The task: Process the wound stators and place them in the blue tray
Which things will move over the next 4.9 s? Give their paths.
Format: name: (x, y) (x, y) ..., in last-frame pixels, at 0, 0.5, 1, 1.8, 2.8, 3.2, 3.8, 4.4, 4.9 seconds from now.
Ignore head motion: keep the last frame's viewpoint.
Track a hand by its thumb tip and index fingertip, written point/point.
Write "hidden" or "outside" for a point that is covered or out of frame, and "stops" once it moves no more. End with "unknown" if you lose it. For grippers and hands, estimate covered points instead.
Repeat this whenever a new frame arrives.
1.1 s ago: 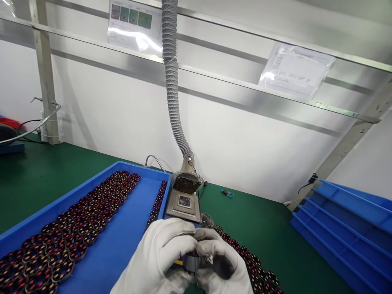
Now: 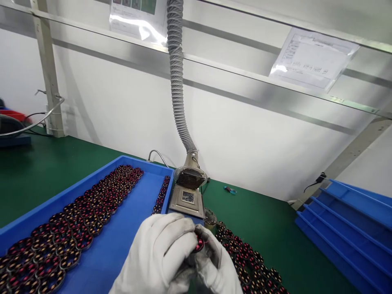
wound stator with red and copper coils: (197, 248) (189, 248) (188, 248) (187, 249) (188, 249) (197, 249) (195, 248) (192, 250) (181, 254)
left hand: (190, 252)/(196, 238) (174, 228)/(181, 239) (175, 236)/(181, 229) (196, 268)/(203, 238) (179, 249)/(189, 254) (185, 274)/(200, 231) (177, 241)/(183, 231) (176, 250)/(188, 252) (187, 224)/(194, 231)
right hand: (194, 245)/(187, 228) (194, 246)/(185, 229) (193, 249)/(187, 228) (194, 240)/(185, 229) (190, 245)/(186, 229) (211, 238)/(193, 231) (207, 243)/(189, 230) (201, 247)/(191, 228) (183, 249)/(189, 254)

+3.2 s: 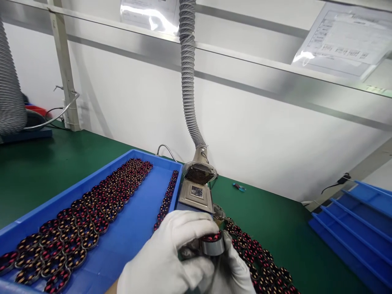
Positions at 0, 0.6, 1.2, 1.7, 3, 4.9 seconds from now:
wound stator with red and copper coils: (211, 243) (208, 241) (206, 243) (195, 246) (191, 248) (203, 179)
left hand: (199, 265)/(214, 226) (191, 234)/(197, 224) (190, 242)/(203, 245) (201, 218)/(208, 225) (200, 228)/(199, 238) unknown
right hand: (226, 233)/(206, 225) (222, 238)/(202, 224) (215, 241)/(204, 222) (195, 241)/(204, 247) (192, 247)/(197, 247) (194, 178)/(198, 179)

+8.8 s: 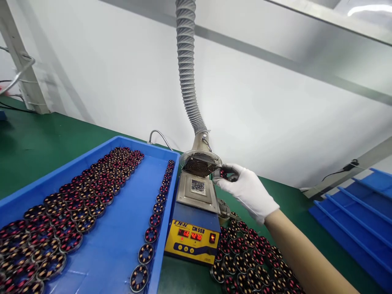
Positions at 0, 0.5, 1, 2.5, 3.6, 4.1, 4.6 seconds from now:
wound stator with red and copper coils: (226, 174) (207, 226) outside (142, 178) (146, 156) stops
right hand: (214, 177)/(213, 168) (214, 209)/(198, 214) (189, 293)/(182, 293) (137, 174)/(139, 176) (128, 182)/(127, 177) outside outside

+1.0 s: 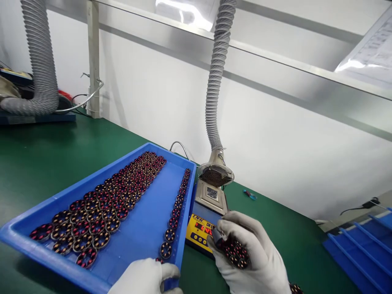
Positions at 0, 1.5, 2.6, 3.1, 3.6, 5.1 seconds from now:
wound stator with red and copper coils: (235, 252) (166, 179) (169, 162) stops
wound stator with red and copper coils: hidden hidden hidden outside outside (268, 264)
right hand: (219, 234)/(219, 225) (163, 175)/(164, 177) (163, 179)/(162, 175) outside outside (282, 252)/(264, 234)

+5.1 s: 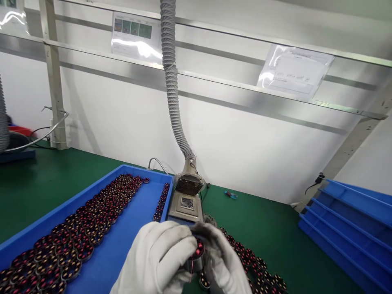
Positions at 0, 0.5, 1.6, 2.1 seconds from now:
wound stator with red and copper coils: (196, 256) (192, 264) hidden hidden
right hand: (211, 241)/(203, 229) (203, 251)/(199, 247) unknown

